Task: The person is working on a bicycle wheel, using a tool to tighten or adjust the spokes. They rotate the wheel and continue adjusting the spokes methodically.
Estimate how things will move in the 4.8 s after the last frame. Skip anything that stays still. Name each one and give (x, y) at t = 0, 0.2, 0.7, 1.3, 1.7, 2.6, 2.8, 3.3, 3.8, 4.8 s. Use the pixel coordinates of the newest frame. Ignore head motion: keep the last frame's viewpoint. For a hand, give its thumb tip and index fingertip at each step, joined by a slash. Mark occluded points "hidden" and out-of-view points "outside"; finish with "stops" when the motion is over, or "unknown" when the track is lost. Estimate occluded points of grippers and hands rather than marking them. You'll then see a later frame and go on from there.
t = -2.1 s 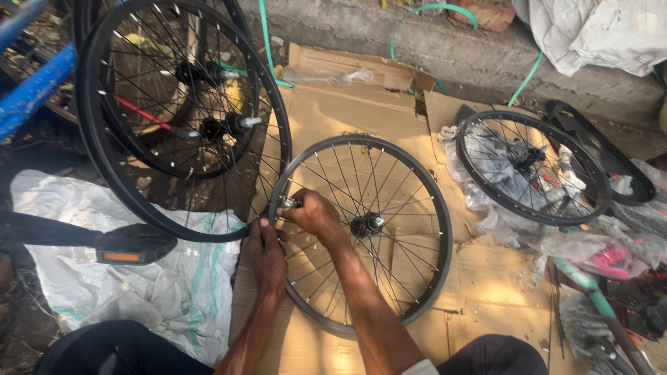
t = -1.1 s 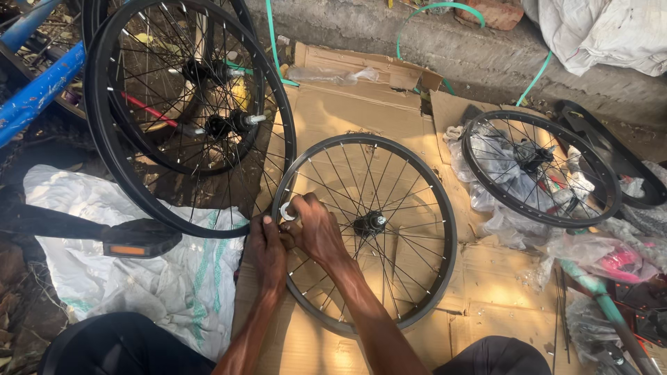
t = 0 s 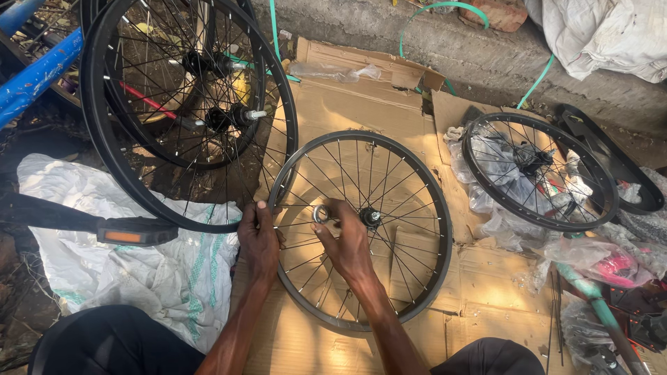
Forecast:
round silver spoke wrench: (321, 214) (299, 209) (286, 209) (289, 208) (288, 212) (288, 211) (289, 213) (286, 218) stops
right hand: (313, 224)/(326, 202) (296, 216)/(298, 200) (286, 222)/(299, 210) (293, 212)/(300, 201) (296, 215)/(304, 208) (285, 228)/(292, 207) (290, 217)/(299, 203) (296, 217)/(298, 212) (286, 233)/(292, 216) (289, 234)/(295, 220)

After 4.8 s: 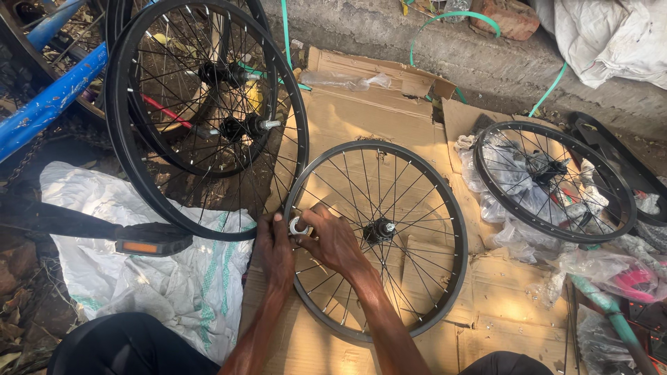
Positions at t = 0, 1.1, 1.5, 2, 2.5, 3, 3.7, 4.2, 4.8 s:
left hand: (276, 217)/(286, 218) (281, 215)/(287, 222) (286, 212)/(290, 194) (282, 212)/(294, 202) stops
right hand: (299, 242)/(306, 228) (295, 234)/(302, 224) (295, 225)/(298, 217) (297, 237)/(296, 228) (295, 244)/(301, 228) (300, 235)/(303, 230) (307, 239)/(309, 228) (301, 234)/(307, 235) (297, 238)/(306, 226)

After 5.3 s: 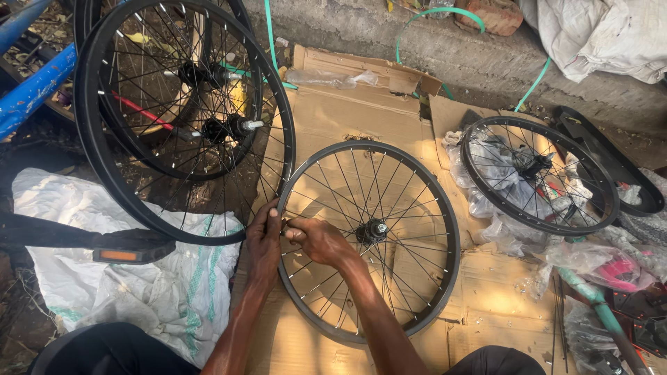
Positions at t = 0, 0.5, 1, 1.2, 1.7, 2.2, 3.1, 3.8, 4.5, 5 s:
small black spoked bicycle wheel: (368, 237) (367, 238) (367, 238) (367, 237) (366, 237) (367, 238) (368, 194) (380, 194) (381, 182) (393, 188)
round silver spoke wrench: (287, 225) (285, 232) (317, 221) (318, 220) (319, 221) (321, 217) (455, 134) (437, 145) (477, 127) (476, 130)
left hand: (275, 210)/(284, 201) (274, 210)/(282, 203) (273, 212)/(277, 209) (278, 215)/(281, 209) (275, 215)/(276, 209) (278, 211)/(280, 206) (373, 230)/(377, 218) (393, 243)/(395, 228) (369, 276)/(377, 259) (396, 296)/(403, 283)
right hand: (285, 233)/(288, 233) (288, 247)/(291, 236) (312, 230)/(319, 226) (311, 228)/(319, 224) (312, 230)/(318, 225) (317, 224)/(324, 220) (478, 128)/(479, 120) (454, 128)/(463, 142) (500, 114)/(500, 123) (469, 136)/(486, 124)

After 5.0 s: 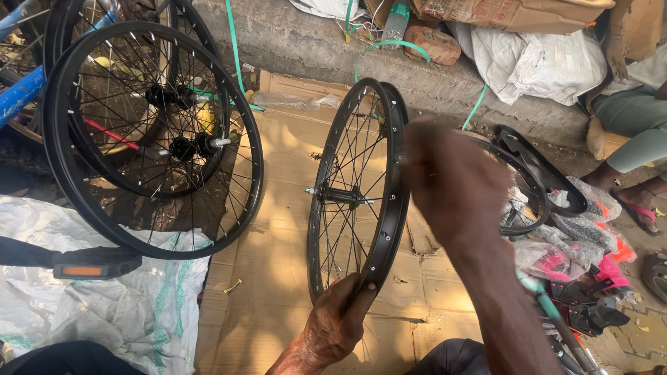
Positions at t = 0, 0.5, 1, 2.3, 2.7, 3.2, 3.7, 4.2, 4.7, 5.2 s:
small black spoked bicycle wheel: (354, 196) (358, 197) (356, 200) (329, 203) (332, 206) (337, 207) (338, 209) (346, 199) (339, 201) (299, 211)
round silver spoke wrench: (417, 140) (417, 143) (417, 145) (353, 147) (353, 153) (345, 156) (364, 170) (426, 162) (393, 214) (341, 257)
left hand: (362, 296)/(368, 283) (360, 298)/(369, 284) (362, 313)/(333, 273) (323, 223)/(338, 166) (323, 226)/(344, 167) (328, 228)/(346, 182) (333, 241)/(349, 190) (318, 249)/(329, 202) (328, 254)/(326, 194) (245, 176)/(241, 155)
right hand: (408, 144)/(419, 134) (408, 144)/(421, 149) (424, 136)/(413, 137) (358, 153)/(349, 140) (354, 158)/(352, 141) (344, 156)/(352, 153) (365, 193)/(360, 171) (418, 173)/(428, 163) (401, 208)/(396, 209) (330, 259)/(337, 269)

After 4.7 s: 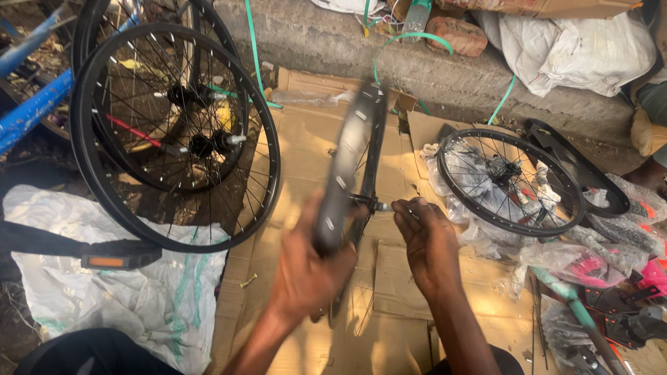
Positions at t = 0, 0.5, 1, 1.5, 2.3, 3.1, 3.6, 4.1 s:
small black spoked bicycle wheel: (352, 198) (313, 208) (327, 194) (347, 237) stops
round silver spoke wrench: (411, 213) (357, 256) (359, 259) (354, 289) (314, 266) (311, 242) (319, 232) (304, 226)
left hand: (341, 252)/(339, 191) (260, 173)/(257, 152) (230, 172)/(239, 148) (261, 195)/(266, 195) (255, 232)/(263, 223) (265, 231)/(263, 227) (267, 229)/(267, 224) (257, 227)/(265, 226)
right hand: (420, 206)/(414, 207) (345, 257)/(352, 268) (346, 264)/(358, 265) (338, 286)/(347, 295) (309, 264)/(304, 266) (296, 252)/(311, 229) (304, 242)/(317, 222) (291, 236)/(308, 217)

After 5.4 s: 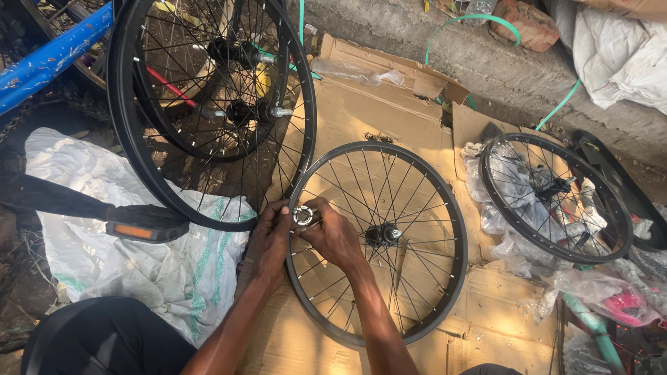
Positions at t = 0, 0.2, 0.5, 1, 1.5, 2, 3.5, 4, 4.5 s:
right hand: (298, 225)/(308, 211) (309, 212)/(316, 210) (305, 221)/(314, 212) (306, 223)/(315, 211) (298, 230)/(308, 216) (299, 224)/(311, 206) (299, 239)/(308, 225) (305, 209)/(307, 195) (297, 217)/(305, 201)

